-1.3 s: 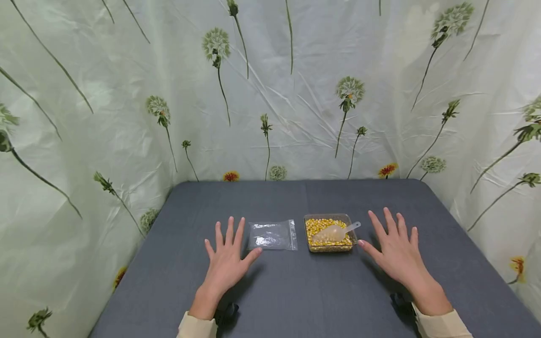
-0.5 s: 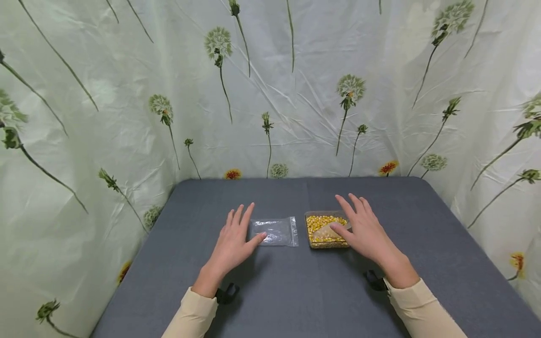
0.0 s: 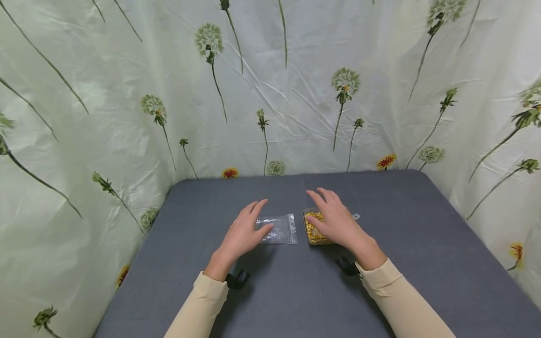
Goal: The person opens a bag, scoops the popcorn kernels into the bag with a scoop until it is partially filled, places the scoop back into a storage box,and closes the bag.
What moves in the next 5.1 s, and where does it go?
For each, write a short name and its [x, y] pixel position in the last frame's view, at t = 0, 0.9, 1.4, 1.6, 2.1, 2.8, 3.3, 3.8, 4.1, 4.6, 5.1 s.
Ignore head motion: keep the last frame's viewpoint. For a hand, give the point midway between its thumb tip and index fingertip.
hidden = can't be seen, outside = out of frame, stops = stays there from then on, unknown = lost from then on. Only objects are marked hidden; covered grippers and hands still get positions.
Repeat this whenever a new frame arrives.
small clear zip bag: [276, 229] [277, 229] [277, 228] [276, 228] [276, 222] [280, 218] [284, 218] [287, 216] [287, 220] [285, 231] [286, 230]
left hand: [268, 214] [275, 227] [272, 231] [271, 230] [270, 227] [275, 224] [279, 224] [280, 213] [281, 217] [286, 224] [280, 227]
right hand: [305, 206] [296, 207] [293, 210] [292, 212] [292, 214] [290, 220] [291, 219] [294, 217] [290, 219] [284, 227] [286, 229]

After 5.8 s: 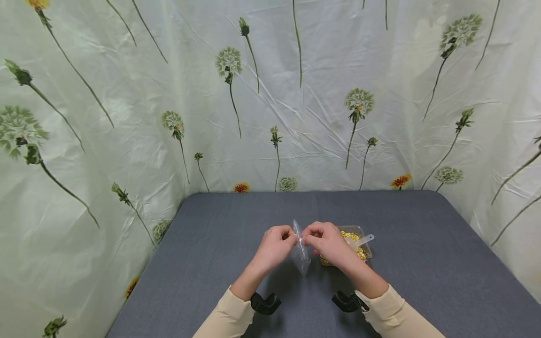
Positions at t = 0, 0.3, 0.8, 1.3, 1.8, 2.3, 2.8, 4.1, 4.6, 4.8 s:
small clear zip bag: [301, 248] [301, 249] [301, 236] [297, 234] [298, 235] [295, 233] [292, 235] stops
left hand: [291, 243] [292, 244] [280, 238] [271, 240] [283, 227] [300, 232] [300, 235] [297, 234] stops
right hand: [300, 242] [302, 243] [315, 232] [314, 237] [313, 235] [309, 235] [305, 238] [340, 226] [356, 233] [357, 240]

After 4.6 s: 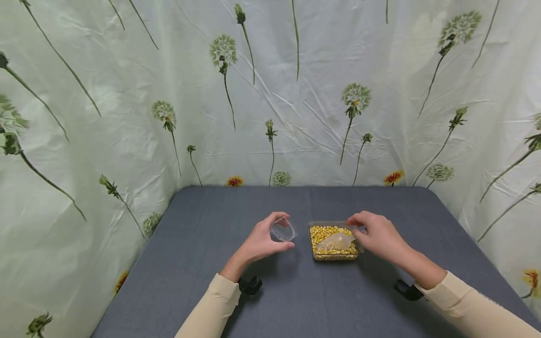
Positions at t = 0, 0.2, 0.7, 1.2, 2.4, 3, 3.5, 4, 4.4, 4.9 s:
translucent plastic scoop: [340, 241] [340, 241] [340, 241] [341, 238] [356, 230] [350, 236] stops
right hand: [349, 230] [351, 236] [350, 242] [355, 237] [369, 222] [360, 229] [356, 235] [365, 239] [364, 242] [367, 240]

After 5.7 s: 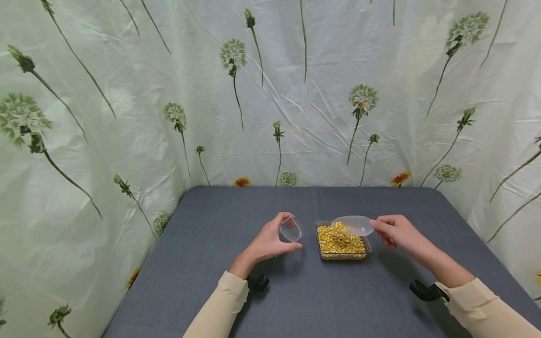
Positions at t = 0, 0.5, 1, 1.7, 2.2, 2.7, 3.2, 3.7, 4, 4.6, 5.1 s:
translucent plastic scoop: [355, 225] [346, 220] [333, 217] [314, 224] [308, 226] [303, 227] [300, 224] [315, 217] [327, 215] [351, 224] [361, 227]
right hand: [374, 231] [365, 225] [350, 221] [328, 225] [322, 227] [314, 227] [312, 226] [329, 220] [341, 219] [363, 226] [373, 228]

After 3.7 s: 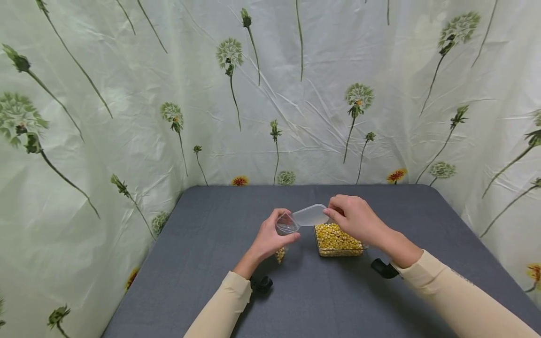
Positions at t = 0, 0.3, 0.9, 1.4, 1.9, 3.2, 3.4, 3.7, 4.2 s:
translucent plastic scoop: [313, 215] [325, 213] [348, 221] [357, 224] [354, 230] [358, 230] [358, 228] [357, 225] [351, 220]
right hand: [326, 217] [338, 216] [360, 223] [369, 225] [365, 233] [374, 234] [375, 233] [374, 230] [370, 224]

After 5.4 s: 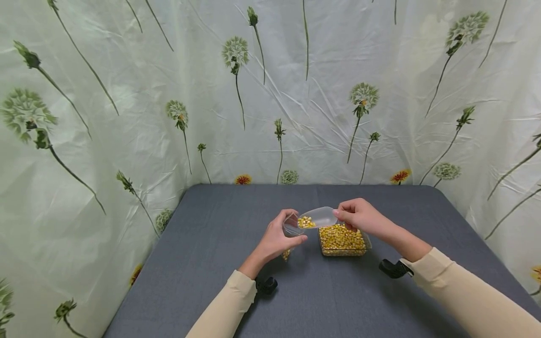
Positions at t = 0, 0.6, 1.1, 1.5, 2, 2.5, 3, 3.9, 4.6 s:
translucent plastic scoop: [321, 218] [307, 223] [308, 221] [318, 218] [338, 216] [351, 224] [359, 227] [356, 233] [357, 233]
right hand: [336, 220] [321, 223] [322, 222] [331, 219] [351, 219] [365, 226] [373, 228] [369, 235] [368, 236]

